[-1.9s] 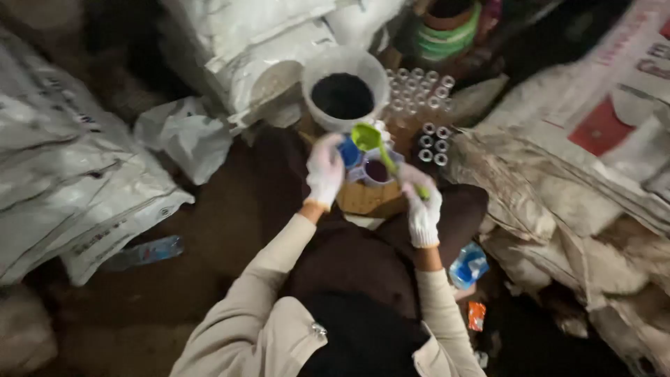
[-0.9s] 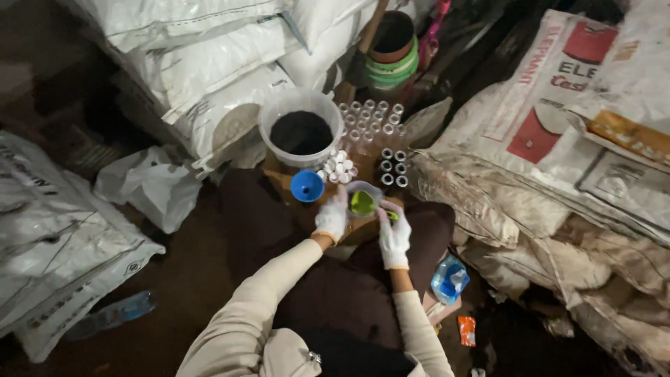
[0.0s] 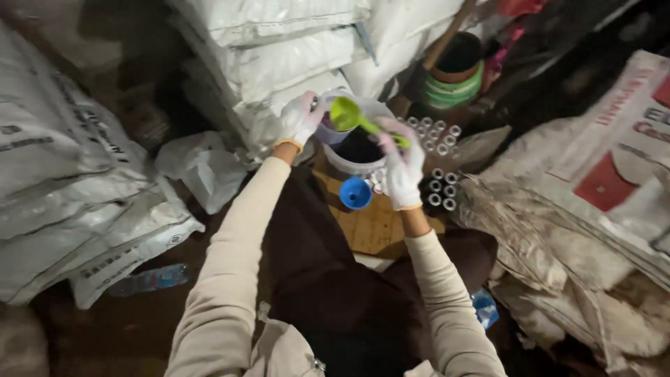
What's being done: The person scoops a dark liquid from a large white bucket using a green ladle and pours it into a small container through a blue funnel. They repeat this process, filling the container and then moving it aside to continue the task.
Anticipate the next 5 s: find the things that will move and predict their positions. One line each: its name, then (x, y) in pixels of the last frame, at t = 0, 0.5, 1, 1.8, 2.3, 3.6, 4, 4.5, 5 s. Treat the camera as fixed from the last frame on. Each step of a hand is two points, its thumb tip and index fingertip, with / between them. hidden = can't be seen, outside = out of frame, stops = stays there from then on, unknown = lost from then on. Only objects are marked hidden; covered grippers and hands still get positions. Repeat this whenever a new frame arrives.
green ladle: (363, 124) (377, 113) (367, 122) (367, 122) (367, 123) (373, 128) (371, 126) (369, 135) (373, 139)
left hand: (324, 102)/(318, 103) (315, 101)/(309, 104) (325, 90)/(317, 99) (316, 94)/(313, 104) (319, 95)/(316, 102) (320, 96)/(311, 108) (320, 103)/(313, 112) stops
right hand: (379, 135)/(383, 122) (395, 103)/(393, 99) (357, 120)/(358, 117) (357, 129)/(361, 131) (364, 120)/(364, 116) (378, 114)/(383, 115) (377, 117)/(380, 114) (393, 122)/(393, 123) (399, 121)/(397, 123)

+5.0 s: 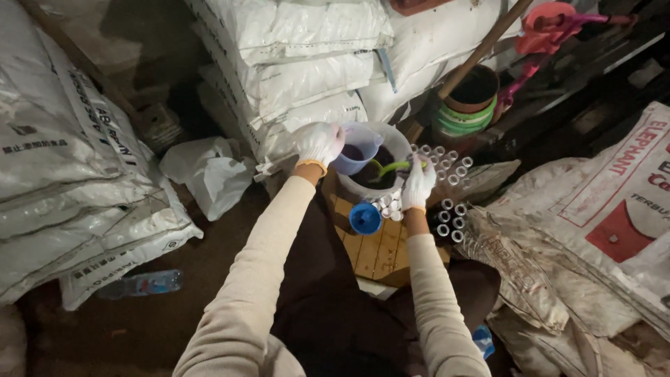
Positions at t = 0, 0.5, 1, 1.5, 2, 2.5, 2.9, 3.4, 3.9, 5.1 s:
green ladle: (389, 168) (396, 169) (400, 167) (415, 158) (429, 130) (400, 136) (391, 135) (400, 128) (403, 124) (397, 183)
right hand: (417, 153)/(415, 154) (408, 157)/(408, 157) (413, 160)/(414, 157) (461, 153)/(454, 154) (492, 128)/(484, 129) (456, 127)/(448, 130) (436, 130)/(429, 132) (447, 132)/(440, 132) (448, 143)/(444, 140) (390, 177)/(392, 174)

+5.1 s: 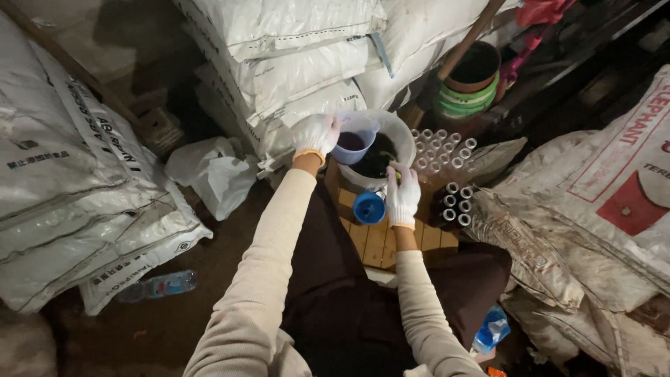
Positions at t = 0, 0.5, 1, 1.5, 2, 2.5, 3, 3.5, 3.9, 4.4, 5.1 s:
green ladle: (396, 173) (373, 172) (386, 174) (395, 165) (393, 159) (388, 172) (412, 157) (412, 143) (387, 142) (390, 122) (395, 116)
right hand: (388, 168)/(391, 164) (383, 166)/(384, 164) (397, 166)/(396, 167) (398, 170)/(400, 164) (406, 172)/(408, 165) (424, 173)/(421, 171) (446, 159)/(443, 159) (458, 159)/(455, 153) (434, 161)/(430, 150) (435, 165)/(434, 151) (437, 169)/(439, 161)

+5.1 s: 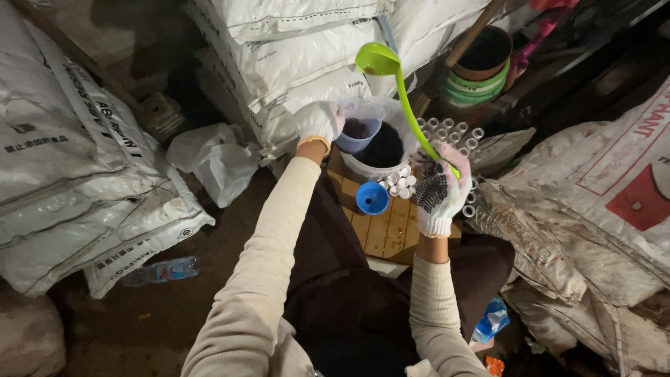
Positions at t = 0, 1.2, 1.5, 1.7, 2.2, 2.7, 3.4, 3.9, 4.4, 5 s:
green ladle: (403, 101) (389, 161) (411, 142) (425, 131) (400, 124) (404, 109) (412, 116) (397, 151) (375, 148) (373, 154)
right hand: (445, 157)/(448, 148) (419, 158)/(417, 156) (436, 150)/(436, 145) (457, 150)/(459, 143) (443, 155)/(442, 146) (438, 158)/(439, 145) (443, 151)/(446, 139) (403, 132)/(410, 132) (382, 145)/(379, 139) (384, 134)/(384, 130)

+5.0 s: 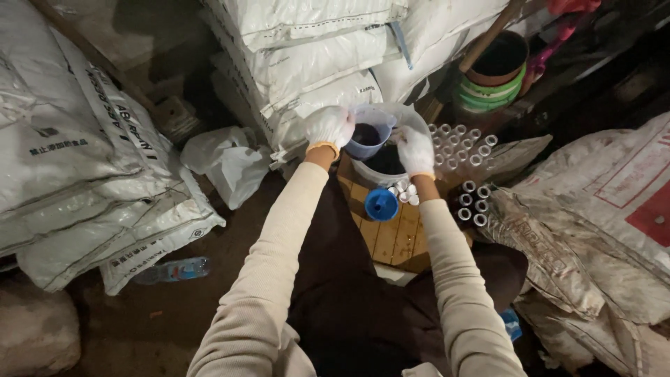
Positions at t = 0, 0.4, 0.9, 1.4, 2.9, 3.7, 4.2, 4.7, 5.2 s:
green ladle: (385, 159) (384, 164) (396, 144) (403, 154) (406, 145) (455, 125) (445, 110) (448, 96) (454, 97)
right hand: (396, 139)/(397, 135) (395, 159)/(391, 156) (393, 143)/(392, 139) (408, 146)/(410, 144) (414, 139)/(417, 137) (522, 109)/(514, 114) (512, 92)/(501, 92) (516, 104)/(509, 98) (517, 138)/(513, 118)

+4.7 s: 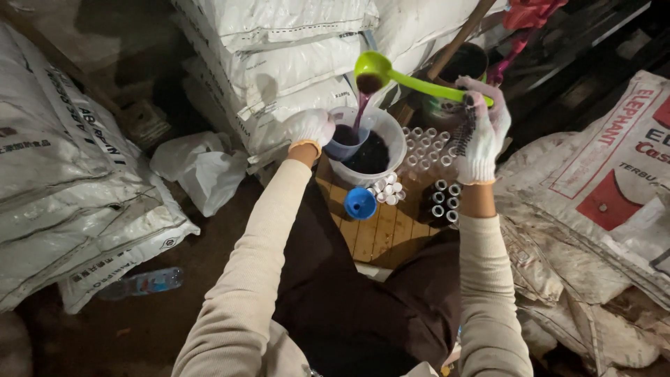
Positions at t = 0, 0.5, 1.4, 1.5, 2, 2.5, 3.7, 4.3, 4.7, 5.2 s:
green ladle: (415, 84) (420, 85) (373, 156) (373, 157) (401, 131) (413, 102) (406, 121) (374, 165) (401, 150) (401, 112)
right hand: (472, 88)/(466, 85) (474, 118)/(471, 103) (386, 148)/(387, 144) (391, 148)/(392, 146) (446, 122)/(441, 125) (471, 100)/(466, 97) (433, 149)/(437, 140) (405, 160)/(403, 161) (457, 149)/(453, 151) (452, 119)/(457, 115)

